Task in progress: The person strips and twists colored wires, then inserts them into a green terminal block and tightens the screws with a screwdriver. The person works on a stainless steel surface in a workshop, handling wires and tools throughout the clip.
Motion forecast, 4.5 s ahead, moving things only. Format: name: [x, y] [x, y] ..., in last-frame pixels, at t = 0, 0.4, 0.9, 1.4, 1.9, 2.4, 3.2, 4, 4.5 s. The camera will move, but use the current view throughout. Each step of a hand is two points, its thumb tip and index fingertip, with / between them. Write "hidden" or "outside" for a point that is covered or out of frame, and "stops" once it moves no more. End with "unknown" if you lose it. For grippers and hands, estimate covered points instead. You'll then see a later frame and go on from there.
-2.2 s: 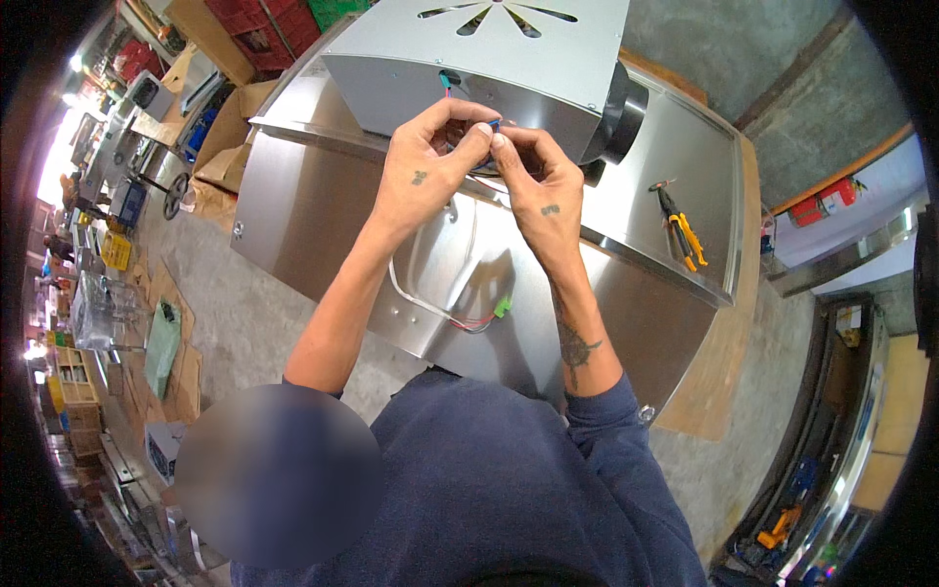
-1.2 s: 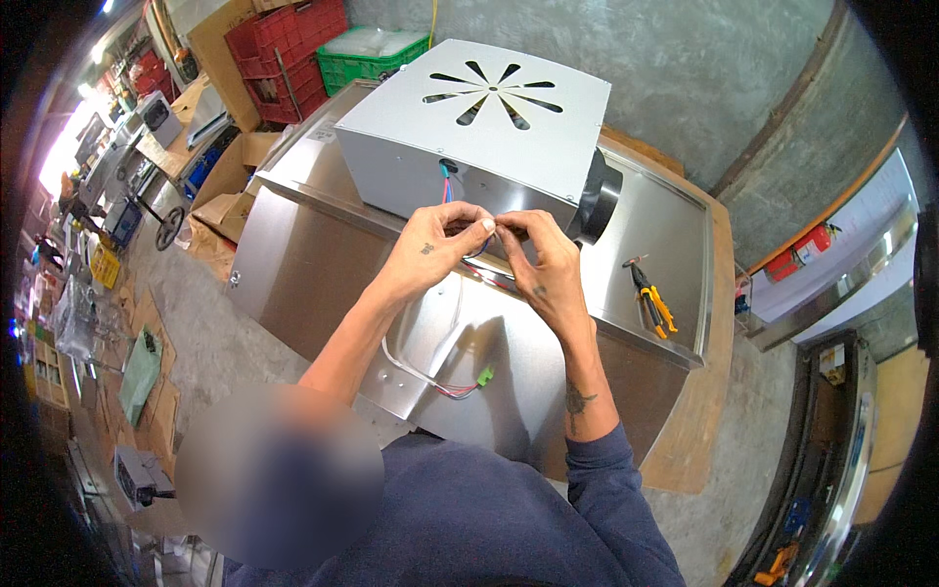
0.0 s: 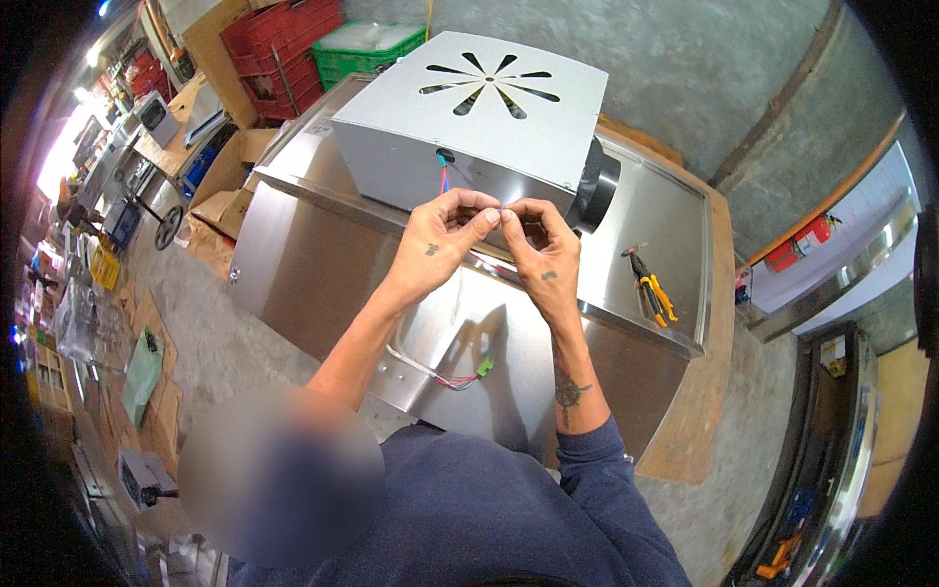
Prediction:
left hand: [496, 215]/[494, 207] [490, 215]/[487, 210] [493, 216]/[488, 211] [489, 228]/[490, 227] [486, 230]/[487, 232] [493, 237]/[485, 230] [490, 234]/[485, 232] stops
right hand: [505, 216]/[506, 212] [502, 217]/[499, 211] [504, 218]/[503, 215] [508, 229]/[496, 210] [506, 236]/[497, 219] stops

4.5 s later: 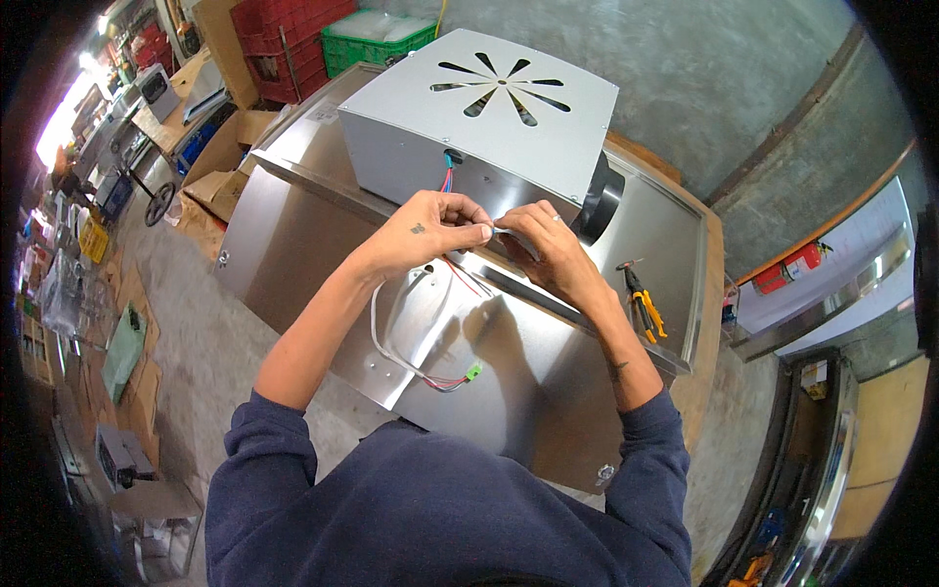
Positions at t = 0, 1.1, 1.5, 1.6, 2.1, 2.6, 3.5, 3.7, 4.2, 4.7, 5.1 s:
bundle of red, blue and black wires: [448, 185] [446, 185] [447, 184] [447, 185] [449, 182] [447, 187] [447, 188] [444, 192] [436, 216] [443, 198] [427, 216]
left hand: [489, 235]/[486, 233] [489, 232]/[488, 231] [495, 231]/[491, 229] [494, 231]/[488, 229] [489, 228]/[491, 227] [489, 233]/[484, 226] [489, 233]/[488, 229] [488, 244]/[485, 233] [471, 264]/[490, 249] [473, 250]/[486, 235] [463, 268]/[471, 255]
right hand: [508, 246]/[501, 224] [506, 241]/[508, 220] [501, 236]/[501, 239] [502, 242]/[499, 241] [515, 243]/[503, 223] [509, 223]/[504, 249] [502, 239]/[508, 228] [502, 251]/[508, 240] [513, 245]/[511, 273] [492, 251]/[497, 246] [501, 299]/[498, 319]

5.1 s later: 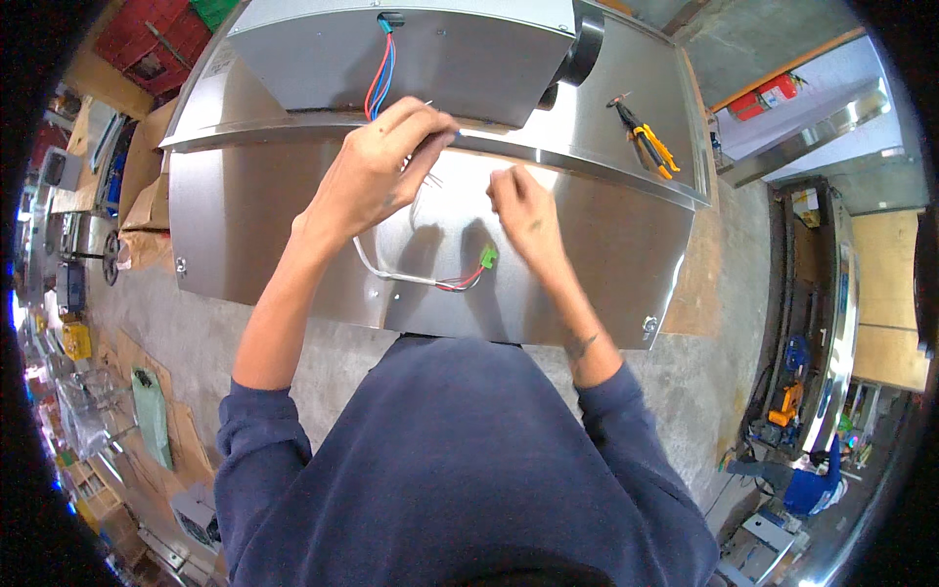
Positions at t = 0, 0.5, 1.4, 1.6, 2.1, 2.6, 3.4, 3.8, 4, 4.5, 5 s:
green terminal block with white cable: [489, 257] [493, 208] [467, 174] [468, 168] [468, 162] [478, 156] [490, 154] [487, 149] [491, 144] [484, 150] [479, 146]
left hand: [442, 145]/[447, 127] [438, 159]/[439, 150] [442, 175]/[445, 163] [441, 172]/[447, 159] [445, 165]/[451, 154] [456, 161]/[456, 150] [461, 152]/[469, 142] [464, 147]/[463, 138] [465, 148]/[465, 137] [465, 176]/[474, 142] [464, 171]/[468, 140]
right hand: [495, 168]/[496, 193] [482, 221]/[499, 212] [464, 198]/[482, 164] [471, 191]/[479, 161] [468, 186]/[480, 154] [481, 178]/[486, 144] [483, 178]/[510, 132] [484, 173]/[500, 124] [486, 171]/[508, 117] [482, 189]/[506, 117] [636, 142]/[654, 136]

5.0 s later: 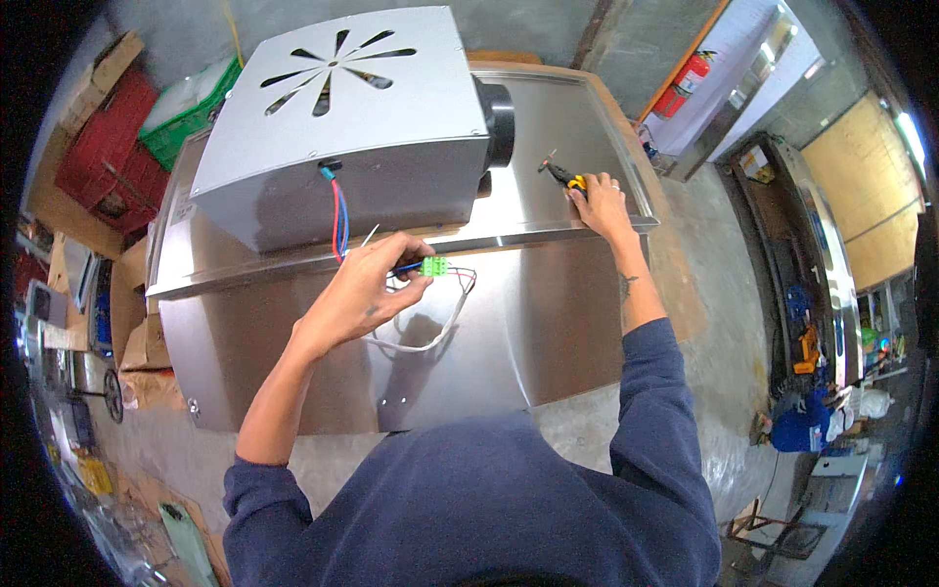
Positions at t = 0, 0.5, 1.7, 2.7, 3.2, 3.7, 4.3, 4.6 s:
small dark screwdriver with red cap: [547, 160] [542, 165] [476, 244] [470, 258] [456, 260] [441, 260] [439, 268] [436, 271]
right hand: [574, 191]/[588, 179] [547, 172]/[546, 158] [469, 256]/[488, 209] [455, 264]/[472, 237] [454, 269]/[459, 243] [474, 272]/[473, 255] [469, 274]/[465, 258] [467, 278]/[463, 262]

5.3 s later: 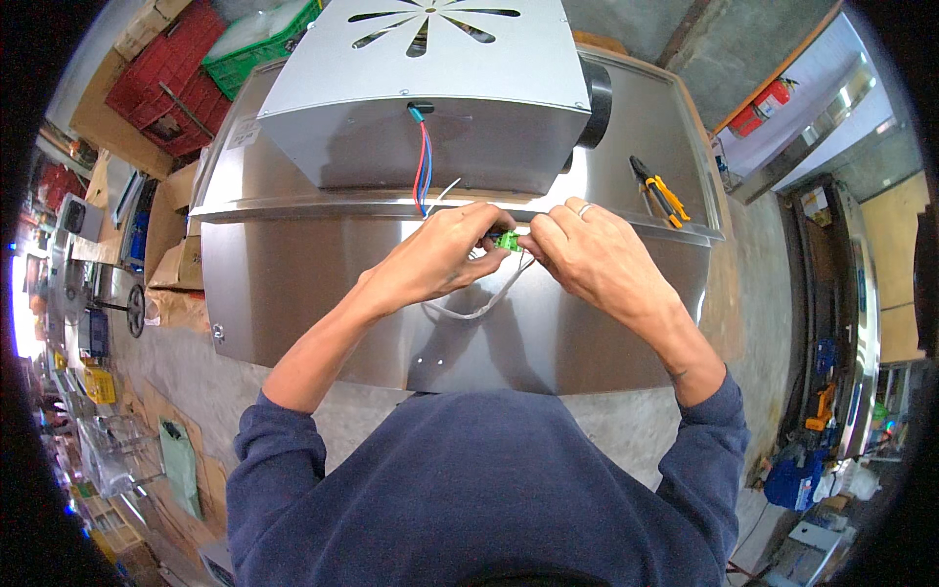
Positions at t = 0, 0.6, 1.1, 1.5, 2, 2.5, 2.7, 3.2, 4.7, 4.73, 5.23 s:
bundle of red, blue and black wires: [421, 191] [413, 188] [427, 191] [432, 185] [429, 188] [435, 182] [435, 184] [445, 184] [462, 210] [462, 211] [461, 196]
green terminal block with white cable: [508, 241] [512, 240] [528, 227] [527, 224] [530, 223] [532, 226] [535, 236] [543, 259] [533, 249] [533, 251] [529, 258]
small dark screwdriver with red cap: [525, 236] [522, 233] [536, 231] [536, 230] [539, 230] [543, 230] [553, 228] [569, 233] [560, 284] [560, 286] [553, 291]
left hand: [504, 257]/[508, 228] [504, 257]/[507, 228] [521, 245]/[512, 221] [520, 245]/[510, 220] [525, 241]/[514, 220] [525, 237]/[518, 224] [522, 239]/[517, 224] [526, 254]/[527, 239] [508, 228]/[489, 228] [507, 228]/[491, 230] [501, 218]/[489, 224]
right hand: [535, 248]/[548, 238] [542, 248]/[561, 240] [560, 222]/[572, 217] [560, 216]/[576, 217] [559, 216]/[574, 216] [556, 202]/[585, 221] [562, 199]/[590, 224] [591, 220]/[584, 216] [523, 263]/[532, 257] [523, 264]/[532, 259] [516, 264]/[526, 264]

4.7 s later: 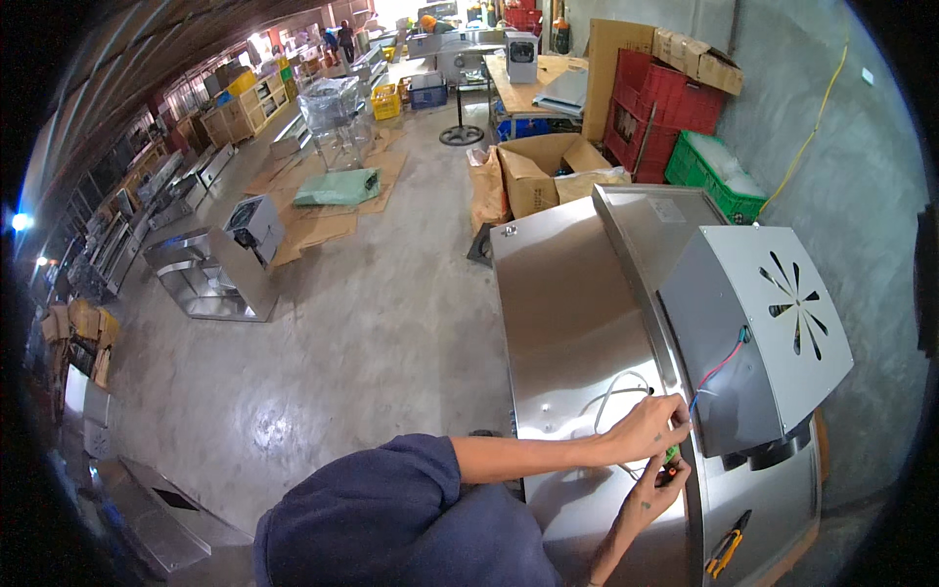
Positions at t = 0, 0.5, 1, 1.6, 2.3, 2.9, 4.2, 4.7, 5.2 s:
green terminal block with white cable: [672, 455] [669, 452] [646, 432] [645, 435] [630, 414] stops
small dark screwdriver with red cap: [666, 474] [667, 467] [677, 463] [740, 505] stops
left hand: [688, 425]/[680, 417] [691, 420]/[682, 415] [646, 433]/[652, 428] [645, 430]/[646, 430] [629, 399]/[639, 415] [635, 419]/[633, 412] stops
right hand: [661, 451]/[664, 458] [664, 444]/[662, 453] [660, 449]/[664, 445] [684, 433]/[683, 423] [664, 411]/[659, 398] [659, 412]/[658, 398] [656, 410]/[652, 405] stops

